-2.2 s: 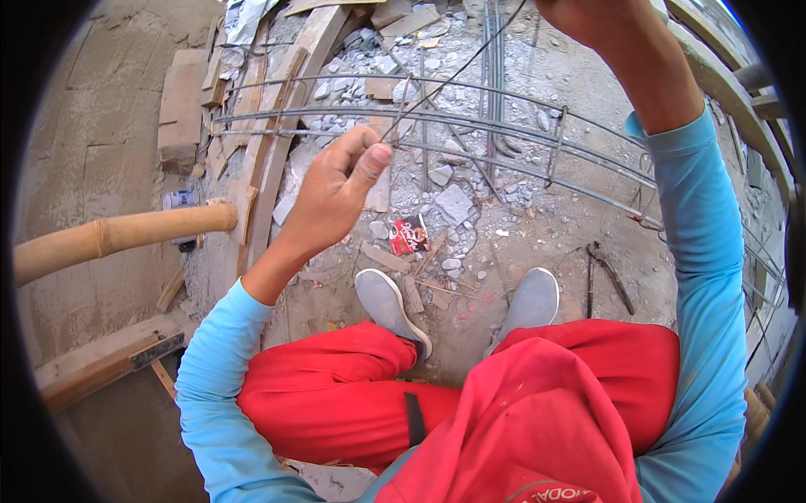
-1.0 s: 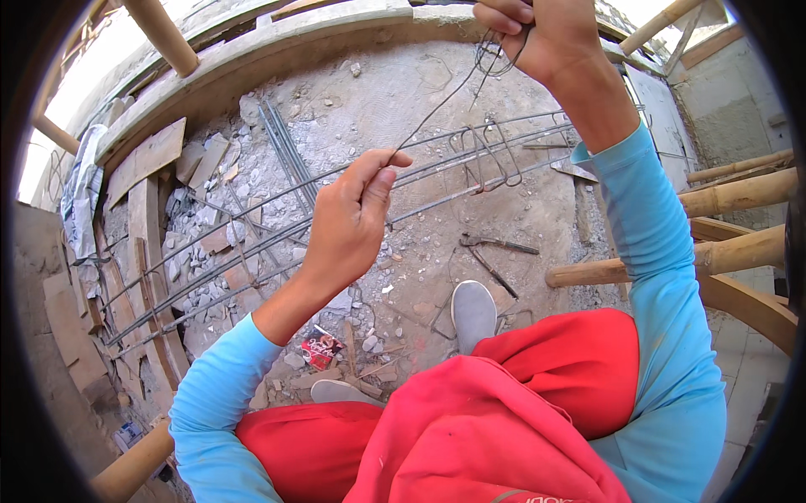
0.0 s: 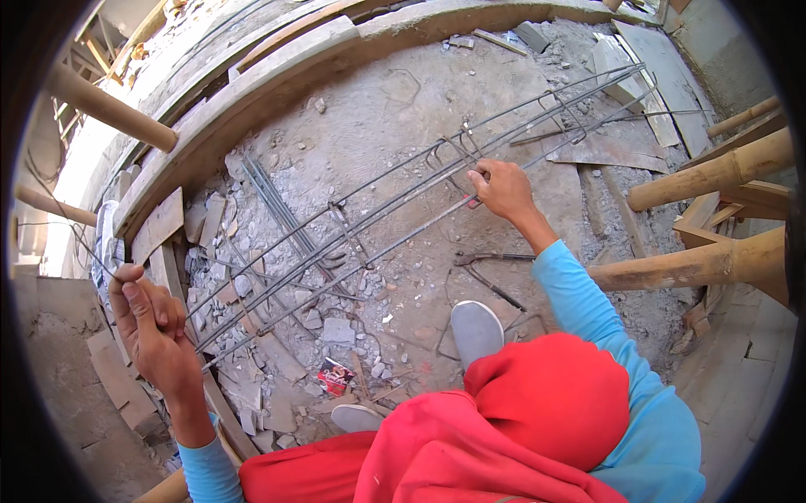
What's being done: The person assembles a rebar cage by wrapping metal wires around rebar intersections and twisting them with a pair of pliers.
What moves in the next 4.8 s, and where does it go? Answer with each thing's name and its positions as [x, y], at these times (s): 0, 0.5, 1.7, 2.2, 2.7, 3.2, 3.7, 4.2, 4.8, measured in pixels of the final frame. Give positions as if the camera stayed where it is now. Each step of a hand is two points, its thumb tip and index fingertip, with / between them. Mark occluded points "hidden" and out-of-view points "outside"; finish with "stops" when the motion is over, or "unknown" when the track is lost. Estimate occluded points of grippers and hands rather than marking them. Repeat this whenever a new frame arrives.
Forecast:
thin dark tie wire: [57, 207] [69, 253] [139, 193] [136, 203] [131, 207] [159, 187] [443, 236] [450, 246] [286, 160]
rectangular steel stirrup: [453, 170] [447, 167] [437, 183] stops
rectangular steel stirrup: [472, 147] [472, 147] [466, 159] [522, 133] [548, 120] [554, 112] [548, 123] stops
left hand: [127, 288]/[140, 270] [165, 363]/[171, 345] [193, 307]/[204, 294] [191, 309]/[201, 295] [188, 319]/[198, 306] [210, 312]/[223, 305] [351, 328]/[358, 333] [381, 342]/[388, 343] [246, 331]/[264, 333]
right hand: [468, 173]/[476, 179] [453, 179]/[463, 184] [470, 170]/[483, 174] [527, 138]/[535, 144] [554, 125]/[562, 130] [545, 119]/[550, 121] [490, 158]/[469, 144] [502, 163]/[468, 168] [492, 292]/[496, 257]

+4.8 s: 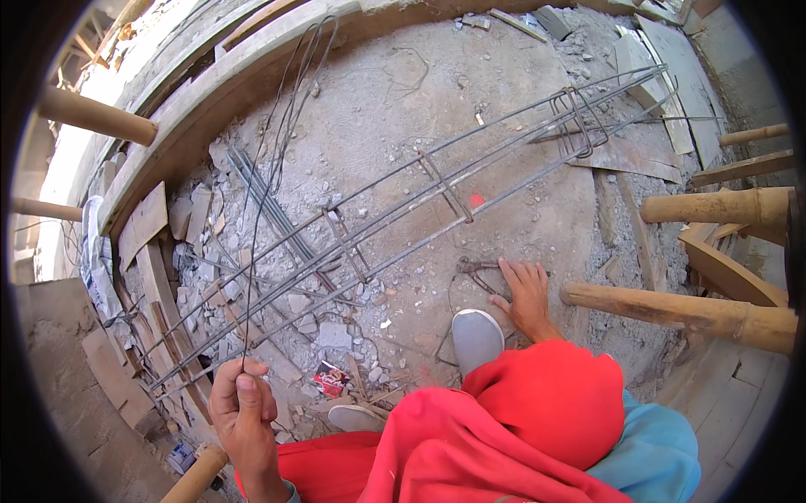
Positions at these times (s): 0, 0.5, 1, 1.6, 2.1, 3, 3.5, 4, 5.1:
thin dark tie wire: [271, 170] [274, 185] outside outside [663, 23] [528, 56] [416, 67] [458, 107] [305, 165]
dark metal pliers: [489, 272] [510, 302] [576, 321] [540, 349] [222, 230] [245, 44] [304, 120] stops
right hand: [495, 298]/[502, 263] [515, 325]/[526, 319] [568, 324]/[562, 347] [514, 355]/[482, 370] [200, 227]/[194, 225] [246, 31]/[244, 31] [214, 96]/[223, 107] [382, 119]/[385, 154] [280, 107]/[281, 142]

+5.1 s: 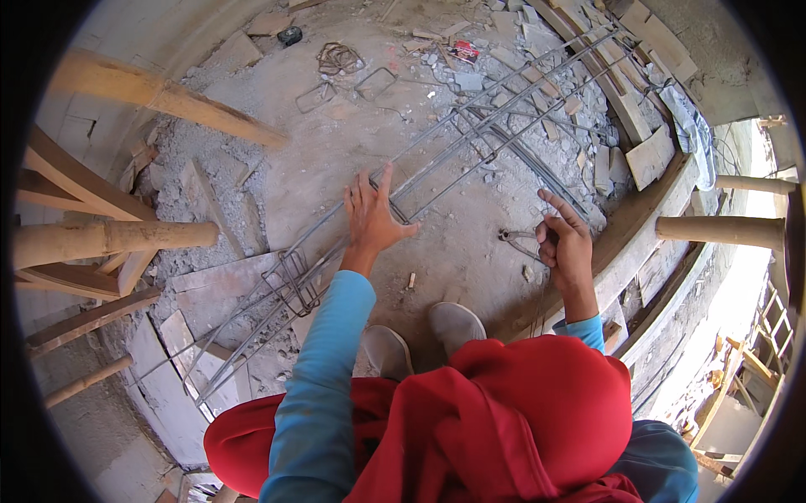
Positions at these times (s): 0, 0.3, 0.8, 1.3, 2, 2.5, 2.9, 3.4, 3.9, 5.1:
thin dark tie wire: [519, 176] [478, 207] [453, 235] [457, 229] [442, 228] [449, 229] [438, 227] [444, 221] [450, 220] hidden
rectangular steel stirrup: [300, 278] [300, 278] [300, 278] [300, 278] [268, 313] [270, 318] [258, 309] [269, 309] [287, 289] [317, 265]
left hand: [415, 226]/[389, 162] [407, 234]/[383, 169] [400, 241]/[375, 176] [368, 259]/[322, 195] [286, 339]/[256, 280] [285, 343]/[261, 284] [297, 306]/[261, 264] [271, 307]/[259, 310] [281, 273]/[287, 286] [310, 256]/[307, 266]
right hand: [551, 217]/[542, 193] [505, 245]/[491, 226] [478, 257]/[465, 248] [483, 258]/[472, 250] [459, 245]/[450, 243] [462, 243]/[453, 242] [455, 242]/[447, 241] [457, 236]/[448, 233] [470, 237]/[460, 235] [405, 208]/[418, 213]

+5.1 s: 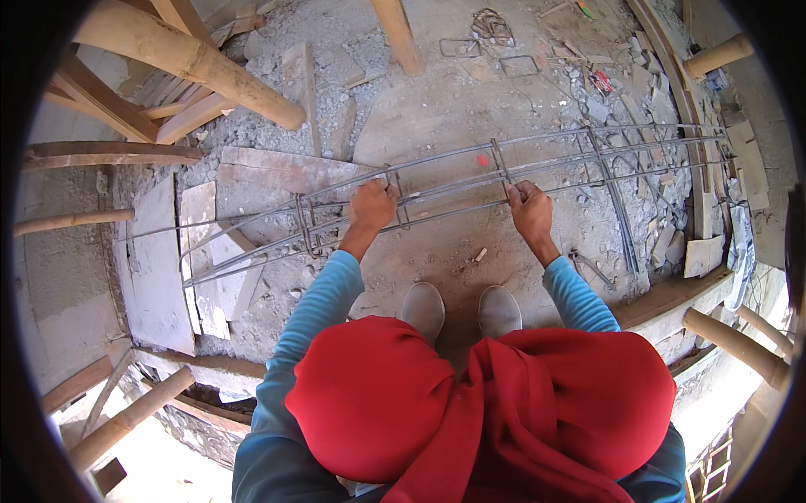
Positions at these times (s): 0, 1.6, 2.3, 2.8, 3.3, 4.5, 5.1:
rectangular steel stirrup: [502, 171] [513, 169] [519, 170] [517, 170] [513, 170] [521, 170] [524, 169]
rectangular steel stirrup: [302, 226] [288, 239] [251, 252] [249, 247] stops
left hand: [393, 186]/[383, 194] [280, 236]/[277, 242] [244, 250]/[240, 253] [319, 222]/[309, 229] [345, 213]/[337, 219] [355, 197]/[347, 206] [263, 247]/[254, 252]
right hand: [509, 187]/[516, 197] [530, 182]/[533, 187] [536, 184]/[540, 188] [531, 185]/[537, 190] [526, 186]/[532, 195] [533, 185]/[536, 192] [539, 183]/[543, 189]

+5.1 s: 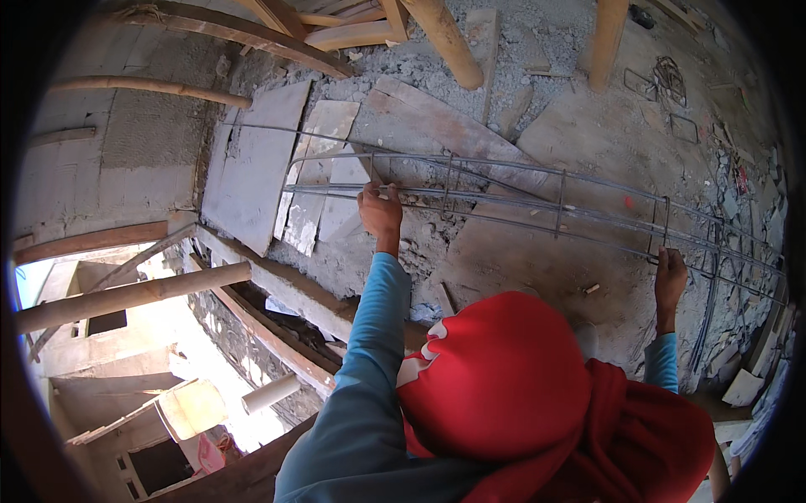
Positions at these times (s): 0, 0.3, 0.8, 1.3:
thin dark tie wire: hidden hidden [735, 298] [659, 297]
rectangular steel stirrup: [374, 179] [372, 177] [398, 183] [448, 195]
left hand: [391, 186]/[379, 186] [379, 185]/[368, 183] [617, 152]/[620, 137] [640, 263]/[682, 214]
right hand: [664, 248]/[663, 254] [665, 249]/[667, 250] [728, 340]/[730, 314] [654, 341]/[655, 321]

